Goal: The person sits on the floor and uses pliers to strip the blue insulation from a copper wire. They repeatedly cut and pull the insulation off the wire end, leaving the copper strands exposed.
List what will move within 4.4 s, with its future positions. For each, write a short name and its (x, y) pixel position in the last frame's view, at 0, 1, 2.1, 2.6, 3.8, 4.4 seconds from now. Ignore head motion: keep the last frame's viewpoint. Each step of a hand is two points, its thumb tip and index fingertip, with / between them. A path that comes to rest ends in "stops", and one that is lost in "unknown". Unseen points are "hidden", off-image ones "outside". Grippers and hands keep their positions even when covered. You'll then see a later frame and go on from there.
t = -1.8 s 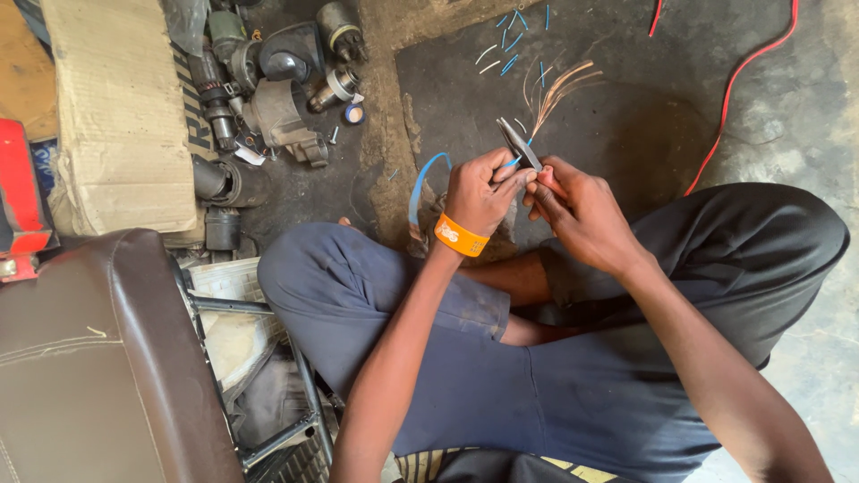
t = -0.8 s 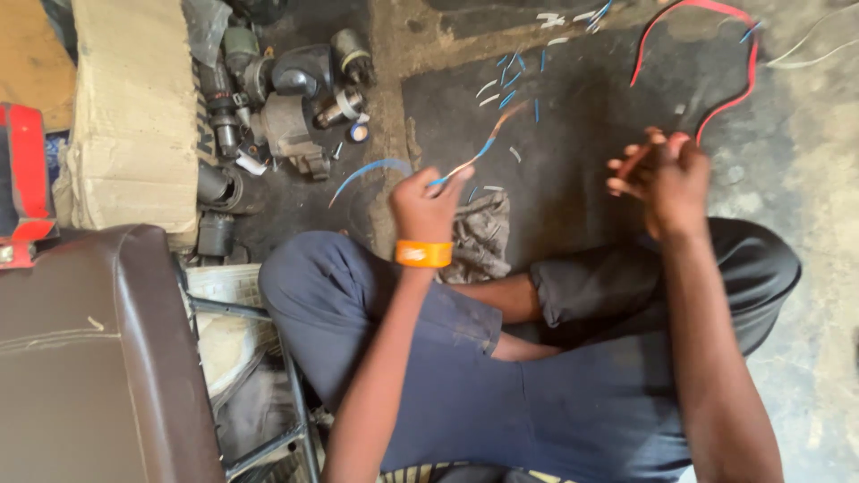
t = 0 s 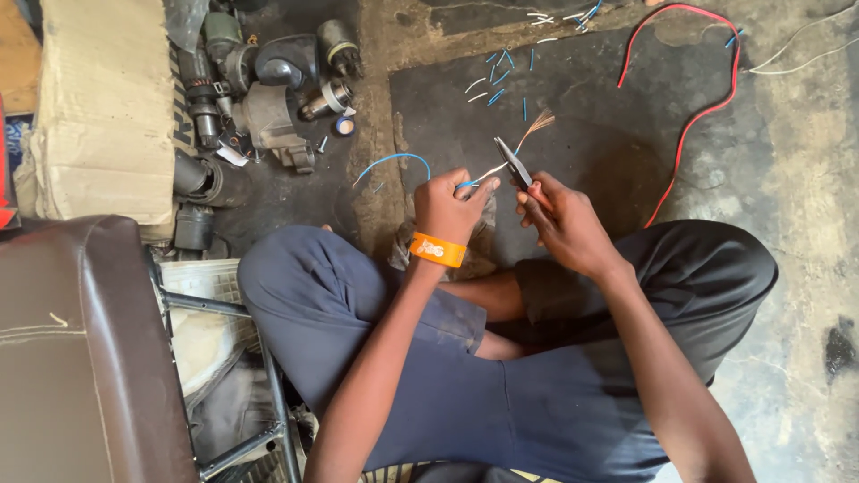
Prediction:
red-handled needle-nose pliers: (529, 182) (531, 193) (537, 185) (543, 174) (582, 156) (531, 205)
blue insulated copper wire: (460, 186) (455, 185) (480, 201) (497, 204) (501, 222) (472, 179)
left hand: (496, 182)/(456, 202) (479, 164)/(456, 201) (511, 185)/(481, 214) (529, 190)/(498, 217) (543, 217)/(523, 235) (477, 190)/(478, 165)
right hand: (520, 198)/(525, 202) (531, 201)/(526, 214) (528, 194)/(527, 206) (535, 186)/(533, 189) (574, 164)/(566, 170) (534, 221)/(524, 210)

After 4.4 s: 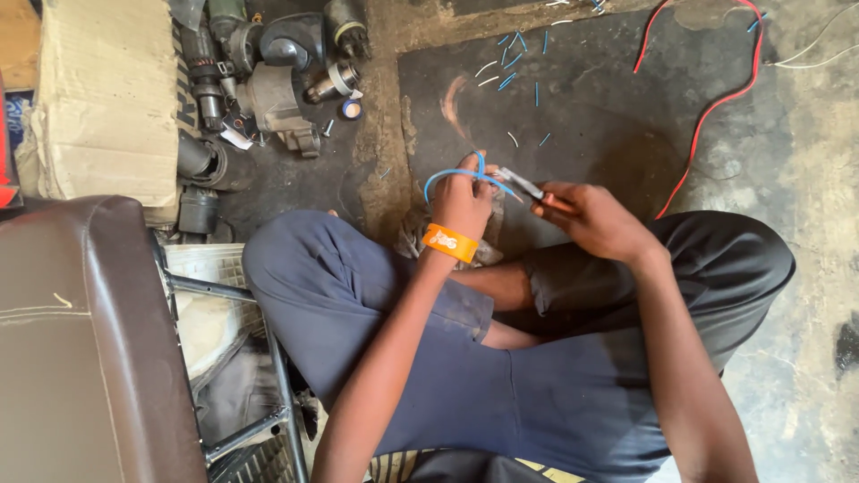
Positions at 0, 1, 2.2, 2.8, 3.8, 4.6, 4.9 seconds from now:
red-handled needle-nose pliers: (541, 196) (551, 175) (514, 188) (514, 184) (547, 152) (501, 212) (494, 211)
blue insulated copper wire: (481, 169) (500, 147) (487, 175) (486, 173) (505, 175) (476, 165) (466, 164)
left hand: (485, 180)/(487, 154) (485, 169)/(454, 127) (496, 175)/(495, 176) (496, 169)/(499, 174) (506, 178)/(513, 202) (496, 202)/(470, 152) (491, 206)/(476, 202)
right hand: (544, 213)/(533, 201) (540, 184)/(548, 191) (509, 203)/(508, 181) (508, 199)/(508, 170) (533, 172)/(533, 172) (490, 221)/(481, 210) (492, 221)/(492, 207)

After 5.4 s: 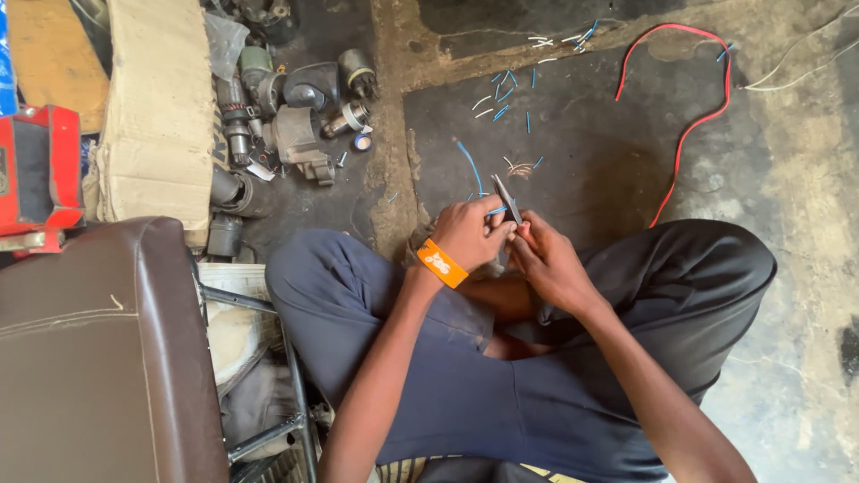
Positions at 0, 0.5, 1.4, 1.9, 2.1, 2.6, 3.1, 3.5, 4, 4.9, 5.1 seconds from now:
left hand: (513, 225)/(494, 221) (517, 224)/(512, 222) (519, 224)/(494, 233) (516, 222)/(493, 232) (519, 220)/(495, 234) (496, 204)/(493, 232) (520, 223)/(499, 237) (530, 225)/(500, 242) (503, 211)/(499, 240) (523, 228)/(503, 243) (521, 226)/(490, 246)
right hand: (511, 234)/(510, 238) (515, 234)/(512, 239) (515, 235)/(517, 237) (516, 234)/(522, 233) (519, 234)/(522, 222) (513, 235)/(510, 227) (515, 231)/(516, 225) stops

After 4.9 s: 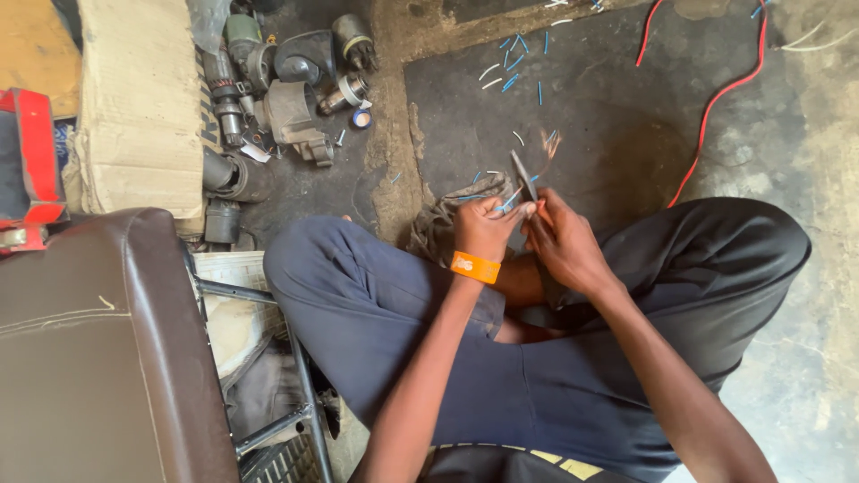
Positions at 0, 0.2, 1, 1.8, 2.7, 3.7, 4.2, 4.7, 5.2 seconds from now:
red-handled needle-nose pliers: (536, 200) (537, 199) (702, 149) (555, 208) (545, 237) (551, 252) (558, 246) (535, 250) (561, 234)
blue insulated copper wire: (502, 208) (500, 207) (508, 260) (496, 179) (498, 195) (519, 198) (527, 190) (469, 212) (507, 159)
left hand: (531, 209)/(509, 225) (529, 207)/(495, 228) (542, 248)/(508, 272) (500, 188)/(511, 174) (519, 203)/(520, 201) (530, 214)/(535, 206) (545, 211)/(543, 201) (451, 229)/(456, 204) (427, 350)/(348, 334)
right hand: (525, 212)/(526, 210) (528, 208)/(527, 208) (707, 128)/(687, 132) (553, 221)/(553, 204) (754, 243)/(816, 208) (704, 263)/(816, 262) (551, 276)/(544, 243) (531, 268)/(541, 285) (549, 248)/(549, 266)

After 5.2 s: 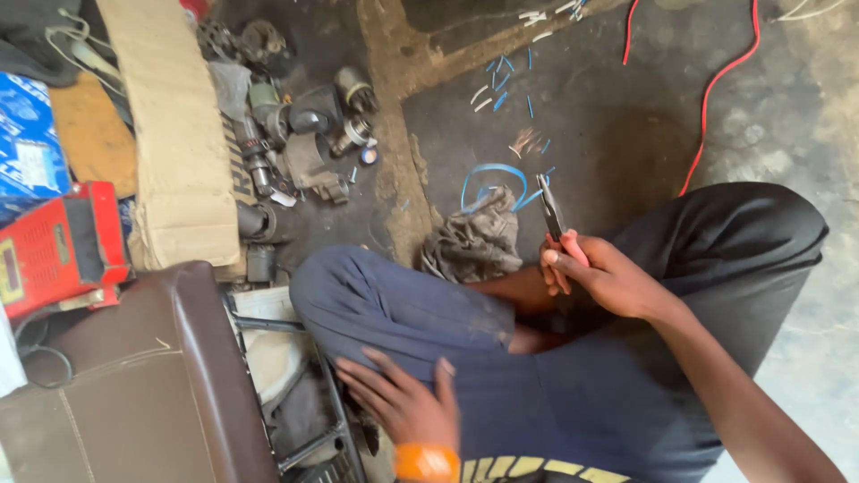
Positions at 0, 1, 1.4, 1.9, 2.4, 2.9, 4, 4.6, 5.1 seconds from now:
red-handled needle-nose pliers: (561, 233) (551, 205) (547, 209) stops
blue insulated copper wire: (499, 169) (522, 201) (528, 206) (532, 207) (534, 208) stops
left hand: (447, 355)/(370, 344) (522, 196)/(521, 191) (526, 201)/(524, 197) (528, 202)/(528, 200) (530, 203)/(528, 199) (526, 202)/(523, 202) (531, 202)/(535, 206) (532, 204)/(531, 208) (530, 205)/(525, 204)
right hand: (550, 248)/(553, 265) (547, 225)/(544, 229) (541, 232)/(547, 197) (548, 228)/(546, 198) (543, 232)/(555, 220) (543, 235)/(544, 234) (540, 237)/(550, 225) stops

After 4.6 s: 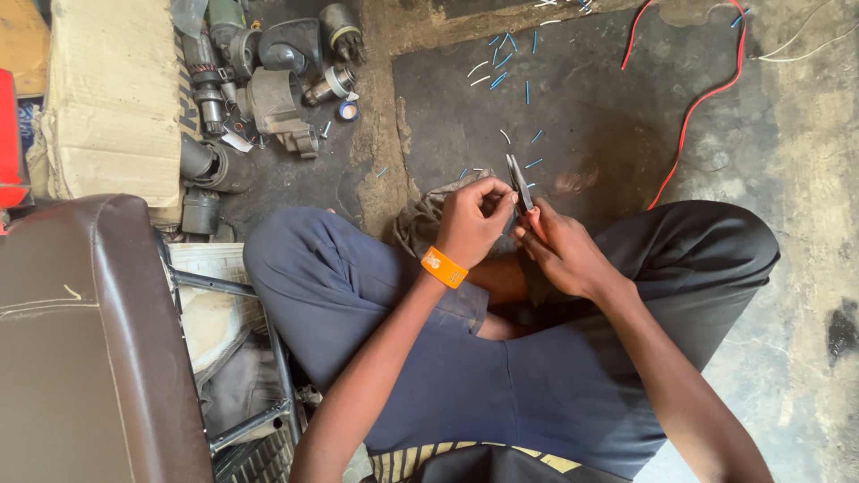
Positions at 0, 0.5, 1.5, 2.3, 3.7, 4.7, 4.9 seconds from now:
red-handled needle-nose pliers: (529, 207) (529, 208) (515, 218) (529, 201) (618, 163) (531, 197) (536, 193)
blue insulated copper wire: (515, 208) (515, 206) (501, 169) (501, 193) (451, 166) (483, 181) (494, 189)
left hand: (514, 196)/(511, 200) (514, 197)/(509, 195) (500, 189)/(505, 162) (524, 201)/(502, 204) (478, 156)/(439, 185) (496, 166)/(467, 202) (513, 183)/(474, 208)
right hand: (518, 231)/(530, 222) (522, 234)/(528, 223) (511, 223)/(509, 244) (518, 224)/(519, 224) (617, 172)/(598, 171) (528, 215)/(518, 206) (528, 203)/(527, 212)

